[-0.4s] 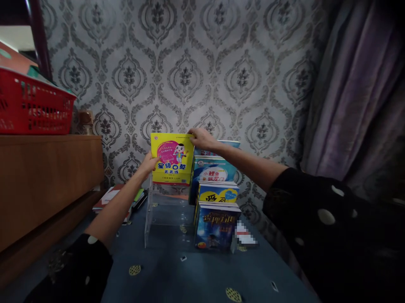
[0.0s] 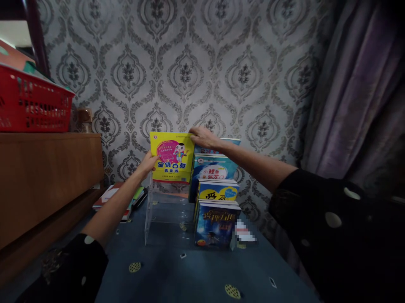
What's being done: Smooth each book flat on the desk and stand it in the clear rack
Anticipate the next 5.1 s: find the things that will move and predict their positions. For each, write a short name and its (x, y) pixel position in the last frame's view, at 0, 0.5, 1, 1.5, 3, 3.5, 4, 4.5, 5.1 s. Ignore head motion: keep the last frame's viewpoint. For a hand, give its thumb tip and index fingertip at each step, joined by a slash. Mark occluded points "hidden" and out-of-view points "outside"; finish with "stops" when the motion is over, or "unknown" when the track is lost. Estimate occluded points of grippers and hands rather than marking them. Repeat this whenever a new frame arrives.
brown and white picture puzzle book: (109, 195) (109, 195) (109, 195) (120, 196) (97, 270) (100, 276) outside outside (158, 302)
left hand: (161, 157)/(161, 153) (162, 158)/(161, 155) (159, 160)/(157, 157) (133, 194)/(127, 189) outside/(104, 279) (96, 266)/(96, 248) outside/(98, 276) outside/(144, 273) (151, 288)/(144, 262)
right hand: (192, 136)/(188, 138) (192, 137)/(188, 139) (192, 139)/(189, 131) (189, 228)/(173, 220) (180, 285)/(173, 289) (180, 287)/(172, 289) (181, 288)/(172, 290) (191, 293)/(182, 290) (181, 285)/(174, 279)

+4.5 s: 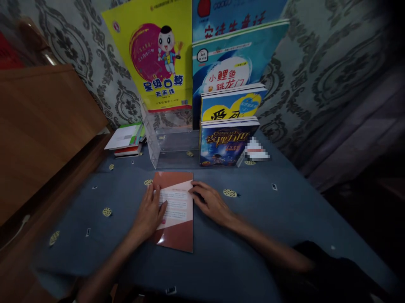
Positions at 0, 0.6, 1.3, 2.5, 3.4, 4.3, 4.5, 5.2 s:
brown and white picture puzzle book: (173, 207) (170, 200) stops
left hand: (164, 201)/(158, 186) (164, 193)/(157, 180) (163, 179)/(162, 170) (185, 176)/(191, 169) (177, 192)/(190, 190) (157, 190)/(166, 183) (152, 177)/(158, 171) (131, 235)/(146, 226)
right hand: (193, 195)/(187, 194) (186, 191)/(181, 188) (188, 194)/(182, 189) (188, 193)/(180, 189) (196, 184)/(187, 175) (187, 193)/(181, 186) (184, 196)/(180, 186) (183, 197)/(180, 185)

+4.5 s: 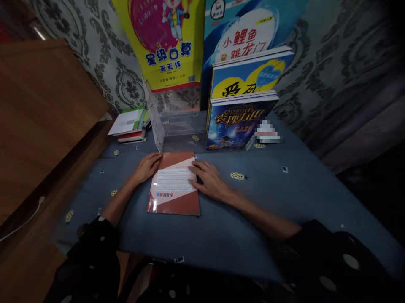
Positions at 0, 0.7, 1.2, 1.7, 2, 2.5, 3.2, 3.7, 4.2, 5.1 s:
brown and white picture puzzle book: (175, 182) (174, 182) (176, 182) (179, 201) (187, 230) (188, 246) (190, 178) (192, 195) stops
left hand: (158, 161)/(164, 155) (141, 213)/(155, 206) (155, 208)/(162, 196) (163, 224)/(164, 201) (160, 251)/(169, 232) (150, 281)/(160, 234) (165, 180)/(164, 170) (170, 180)/(171, 174) (178, 169)/(183, 163) (201, 165)/(211, 159)
right hand: (190, 179)/(186, 169) (190, 180)/(186, 169) (191, 184)/(186, 172) (198, 210)/(191, 189) (225, 285)/(206, 229) (228, 274)/(212, 240) (219, 187)/(219, 196) (214, 188)/(209, 187) (212, 186)/(206, 183) (213, 186)/(207, 184)

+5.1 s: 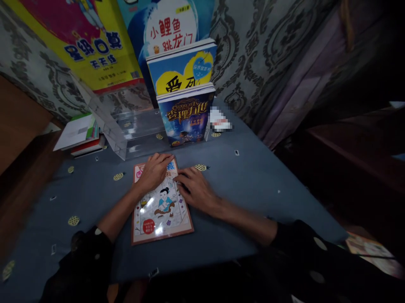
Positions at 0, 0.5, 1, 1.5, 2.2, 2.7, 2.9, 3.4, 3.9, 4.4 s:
brown and white picture puzzle book: (159, 199) (160, 198) (158, 201) (155, 207) (136, 191) (135, 189) (136, 188) (139, 190) (137, 188) (138, 185)
left hand: (167, 164)/(175, 156) (167, 169)/(177, 165) (176, 229)/(195, 228) (182, 247)/(195, 244) (160, 222)/(171, 217) (160, 221)/(173, 213) (160, 221)/(173, 213) (156, 219)/(172, 214) (156, 220)/(170, 213) (143, 199)/(154, 191)
right hand: (179, 184)/(174, 182) (185, 175)/(176, 165) (183, 172)/(175, 164) (176, 175)/(173, 172) (159, 185)/(154, 179) (117, 189)/(114, 182) (119, 181)/(115, 173) (147, 167)/(143, 159) (150, 176)/(145, 166) (153, 205)/(147, 187)

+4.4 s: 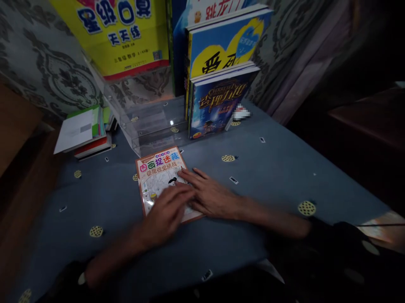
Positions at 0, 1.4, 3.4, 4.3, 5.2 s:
brown and white picture puzzle book: (168, 185) (173, 192) (178, 187) (183, 181) (185, 168)
left hand: (182, 201)/(193, 190) (185, 168)/(185, 150) unknown
right hand: (186, 205)/(175, 186) (193, 219)/(186, 170) (187, 180)/(178, 169) (210, 205)/(202, 149) (206, 170)/(198, 142)

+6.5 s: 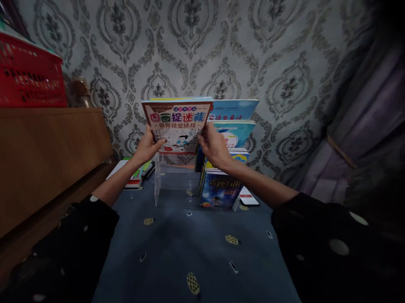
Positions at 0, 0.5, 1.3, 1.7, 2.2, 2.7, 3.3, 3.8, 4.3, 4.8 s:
brown and white picture puzzle book: (178, 128) (174, 140) (177, 147) (177, 147) (178, 147) (177, 146) (177, 150) stops
thin white booklet: (120, 170) (120, 170) (120, 170) (120, 170) (120, 170) (120, 170) (120, 170) (120, 170) (125, 169) (126, 179)
right hand: (199, 137)/(196, 129) (192, 145)/(190, 138) (191, 152)/(186, 136) (190, 158)/(185, 143) (186, 164)/(182, 155) (187, 166)/(182, 158) (188, 171)/(182, 162) (188, 187)/(179, 181) (192, 231)/(185, 228) (192, 236)/(185, 235)

